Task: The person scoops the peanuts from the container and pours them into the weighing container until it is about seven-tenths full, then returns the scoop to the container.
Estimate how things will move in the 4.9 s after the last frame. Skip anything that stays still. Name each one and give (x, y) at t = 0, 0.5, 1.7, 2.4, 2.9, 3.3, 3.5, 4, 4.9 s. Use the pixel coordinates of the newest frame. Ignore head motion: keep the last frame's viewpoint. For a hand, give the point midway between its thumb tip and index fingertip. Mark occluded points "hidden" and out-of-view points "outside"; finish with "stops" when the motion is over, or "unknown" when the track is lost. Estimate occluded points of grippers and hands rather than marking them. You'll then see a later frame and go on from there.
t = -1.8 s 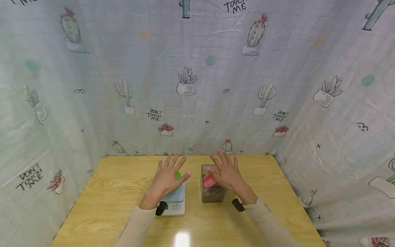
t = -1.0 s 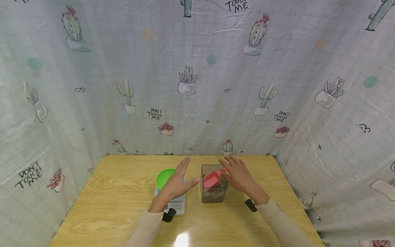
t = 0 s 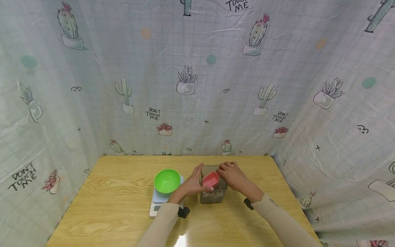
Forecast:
red plastic scoop: (211, 180) (210, 175) (214, 173) (211, 179) (211, 176) (212, 176) (214, 175) (216, 174) (216, 162)
right hand: (217, 176) (219, 174) (220, 171) (215, 179) (217, 178) (219, 177) (220, 176) (224, 175) (224, 163)

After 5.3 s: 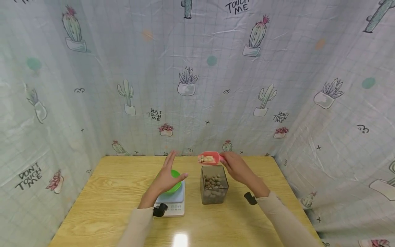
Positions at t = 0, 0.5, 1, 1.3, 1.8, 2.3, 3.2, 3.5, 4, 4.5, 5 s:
red plastic scoop: (210, 158) (198, 160) (186, 168) (182, 171) (178, 174) (178, 175) (177, 173) (180, 170) (195, 167) (213, 166) (218, 171)
left hand: (180, 163) (167, 169) (165, 179) (165, 181) (165, 181) (165, 181) (165, 179) (164, 175) (167, 171) (184, 171) (202, 176)
right hand: (218, 160) (206, 161) (193, 168) (189, 171) (184, 173) (183, 172) (184, 172) (188, 170) (204, 168) (221, 168) (227, 172)

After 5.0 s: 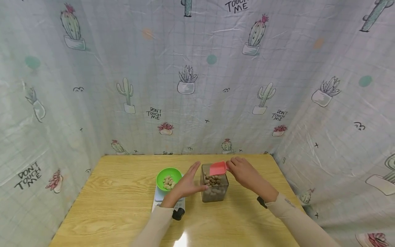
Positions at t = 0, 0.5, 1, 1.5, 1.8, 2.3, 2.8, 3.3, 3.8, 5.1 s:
red plastic scoop: (218, 169) (219, 172) (218, 174) (217, 179) (215, 179) (213, 179) (213, 177) (213, 176) (215, 173) (221, 160)
right hand: (227, 170) (224, 169) (222, 171) (222, 176) (219, 178) (218, 179) (216, 177) (218, 177) (221, 174) (228, 161)

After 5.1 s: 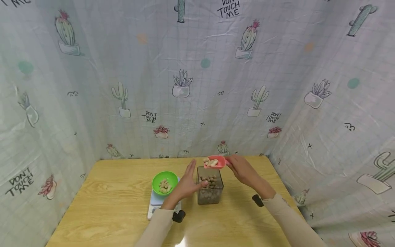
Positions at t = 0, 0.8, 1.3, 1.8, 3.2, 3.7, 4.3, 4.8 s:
red plastic scoop: (216, 162) (199, 161) (187, 166) (179, 171) (177, 173) (179, 173) (197, 164) (211, 164)
left hand: (200, 170) (176, 168) (164, 173) (160, 181) (161, 183) (159, 180) (167, 174) (181, 171)
right hand: (223, 163) (207, 162) (195, 165) (186, 171) (182, 169) (187, 171) (205, 164) (218, 165)

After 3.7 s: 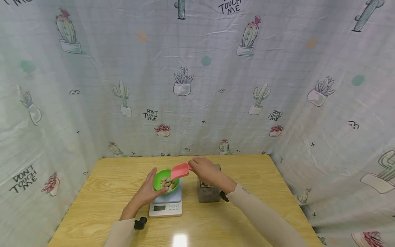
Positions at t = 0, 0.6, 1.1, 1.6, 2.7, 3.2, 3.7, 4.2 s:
red plastic scoop: (180, 171) (198, 163) (211, 162) (216, 168) (212, 173) (211, 175) (209, 174) (208, 177)
left hand: (160, 178) (168, 172) (182, 169) (199, 172) (205, 175) stops
right hand: (188, 169) (206, 163) (219, 163) (225, 168) (216, 170) (216, 171) (213, 170) (212, 176)

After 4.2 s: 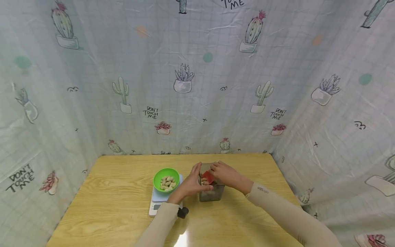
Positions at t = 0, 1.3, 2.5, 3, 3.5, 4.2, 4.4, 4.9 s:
red plastic scoop: (209, 176) (208, 177) (211, 176) (212, 174) (216, 171) (217, 164) (213, 163) (203, 161)
right hand: (213, 175) (212, 176) (218, 176) (219, 174) (224, 172) (225, 165) (222, 164) (210, 162)

